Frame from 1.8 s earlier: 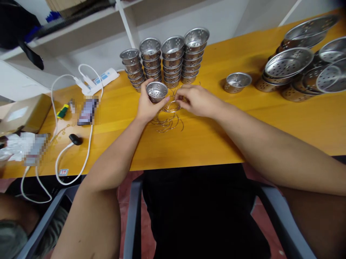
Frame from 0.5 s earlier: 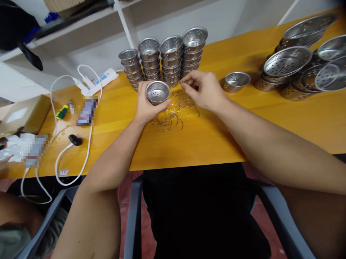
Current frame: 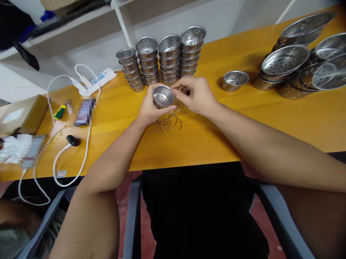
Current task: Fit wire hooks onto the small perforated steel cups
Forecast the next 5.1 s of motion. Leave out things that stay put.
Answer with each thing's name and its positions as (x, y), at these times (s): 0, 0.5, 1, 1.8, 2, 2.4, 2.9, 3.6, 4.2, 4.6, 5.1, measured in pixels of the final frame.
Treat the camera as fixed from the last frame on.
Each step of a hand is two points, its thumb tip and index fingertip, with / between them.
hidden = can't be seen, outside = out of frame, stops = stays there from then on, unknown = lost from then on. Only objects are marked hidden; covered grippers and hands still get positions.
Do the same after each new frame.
small perforated steel cup: (163, 97) (165, 98) (160, 96) (163, 98) (163, 98) (163, 98) (159, 94) (172, 93) (236, 70) (237, 67) (231, 68)
small perforated steel cup: (234, 81) (234, 81) (234, 81) (234, 81) (234, 81) (234, 81) (234, 81) (234, 81) (234, 81) (225, 79) (225, 79)
curved wire hook: (169, 89) (169, 88) (166, 93) (167, 94) (168, 94) (168, 95) (163, 93) hidden hidden hidden hidden
left hand: (174, 111)/(162, 85) (177, 115)/(165, 86) (167, 106)/(166, 90) (174, 110)/(168, 91) (174, 109)/(168, 90) (173, 109)/(168, 91) (169, 104)/(160, 82) (175, 112)/(162, 80) (170, 107)/(166, 86) (170, 107)/(167, 90) (171, 107)/(168, 90)
right hand: (166, 93)/(167, 93) (165, 91)/(169, 92) (164, 95)/(167, 95) (165, 101)/(172, 97) (165, 101)/(172, 97) (165, 103)/(172, 99) (166, 103)/(166, 92) (171, 108)/(164, 79) (223, 90)/(239, 65) (220, 81)/(239, 64) (219, 81)/(230, 58)

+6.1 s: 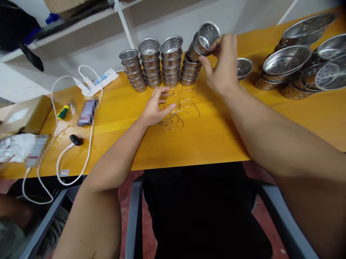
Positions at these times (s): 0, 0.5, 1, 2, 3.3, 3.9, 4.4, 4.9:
small perforated steel cup: (203, 45) (165, 101) (163, 95) (157, 93) (158, 93) (157, 91) (160, 93) (162, 95)
small perforated steel cup: (208, 35) (166, 92) (188, 76) (206, 90) stops
curved wire hook: hidden hidden hidden hidden (172, 102) (174, 90) (174, 83) (174, 84)
left hand: (173, 107)/(170, 91) (174, 109)/(163, 82) (171, 106)/(160, 81) (168, 99)/(155, 85) (168, 100)/(156, 84) (167, 101)/(153, 80) (169, 104)/(158, 83) (170, 108)/(161, 85)
right hand: (201, 60)/(205, 53) (169, 103)/(172, 95) (187, 87)/(197, 83) (182, 100)/(181, 89) (175, 102)/(173, 105) (171, 91)/(175, 91) (175, 85)/(177, 87) (172, 88)/(178, 87)

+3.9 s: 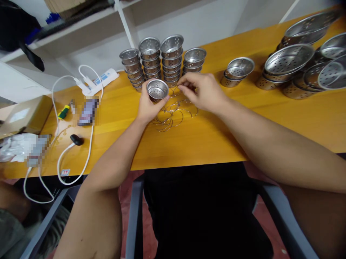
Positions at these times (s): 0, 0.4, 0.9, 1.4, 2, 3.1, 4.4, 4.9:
small perforated steel cup: (157, 91) (161, 92) (163, 94) (164, 95) (165, 97) (167, 98) stops
curved wire hook: (175, 89) (175, 82) (175, 83) (173, 84) (172, 85) (172, 89) (171, 93) (172, 96)
left hand: (167, 100)/(154, 80) (169, 104)/(158, 82) (170, 107)/(161, 84) (172, 109)/(163, 85) (175, 110)/(164, 84) (176, 114)/(168, 87) (177, 111)/(171, 92) (177, 114)/(171, 92)
right hand: (172, 91)/(175, 91) (175, 84)/(178, 86) (172, 88)/(178, 87) (172, 88)/(177, 88) (172, 89)/(178, 88) (168, 94)/(176, 93) (167, 96)/(172, 95) (169, 104)/(174, 98)

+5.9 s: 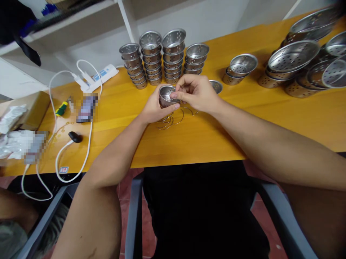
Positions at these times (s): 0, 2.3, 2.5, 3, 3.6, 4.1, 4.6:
small perforated steel cup: (168, 96) (229, 87) (230, 88) (234, 90) stops
small perforated steel cup: (216, 87) (216, 87) (208, 89) (171, 100) (170, 95) (167, 93) (163, 92)
curved wire hook: (171, 94) hidden hidden (234, 89) stops
left hand: (178, 110)/(172, 89) (176, 106)/(174, 92) (176, 106)/(173, 92) (177, 115)/(172, 82) (175, 110)/(170, 83) (176, 106)/(168, 84) (173, 101)/(162, 84)
right hand: (170, 100)/(176, 94) (220, 101)/(222, 90) (204, 101)/(204, 88) (170, 112)/(165, 103) (171, 109)/(165, 103) (171, 105)/(165, 100) (178, 108)/(175, 108)

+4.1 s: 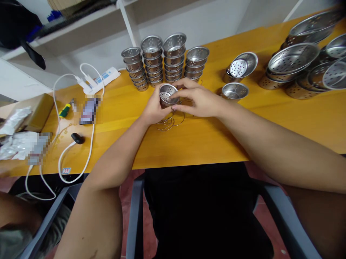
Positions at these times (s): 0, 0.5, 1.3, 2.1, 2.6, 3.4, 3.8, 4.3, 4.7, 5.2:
curved wire hook: hidden (175, 107) (177, 104) (179, 110) (178, 104) (179, 98) (179, 89) (181, 82) (180, 79) (180, 79)
left hand: (177, 107)/(169, 86) (174, 103)/(163, 86) (174, 102)/(164, 82) (179, 114)/(174, 95) (175, 108)/(169, 85) (173, 102)/(163, 79) (174, 103)/(165, 80) (176, 106)/(166, 82) (174, 106)/(167, 82) (174, 107)/(163, 80)
right hand: (172, 107)/(166, 102) (179, 110)/(176, 110) (175, 106)/(180, 103) (179, 110)/(184, 111) (176, 108)/(180, 105) (175, 100)/(180, 98) (175, 90)/(180, 91) (179, 84)/(181, 85) (178, 82)/(183, 83) (178, 83)/(182, 83)

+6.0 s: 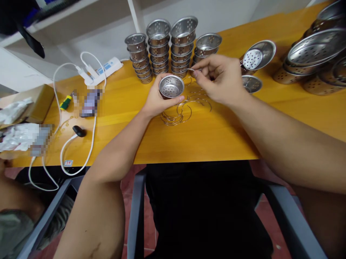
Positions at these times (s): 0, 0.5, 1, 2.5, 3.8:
small perforated steel cup: (171, 87) (175, 91) (175, 91) (178, 94) (174, 92)
curved wire hook: (188, 70) (184, 79) (183, 80) (183, 83) (181, 89)
left hand: (178, 102)/(172, 74) (182, 105)/(176, 81) (183, 105)/(176, 81) (186, 110)/(181, 86) (183, 106)/(179, 84)
right hand: (186, 75)/(188, 75) (178, 84)/(186, 85) (177, 84)/(185, 85) (179, 86)/(186, 87) (180, 94)/(184, 90)

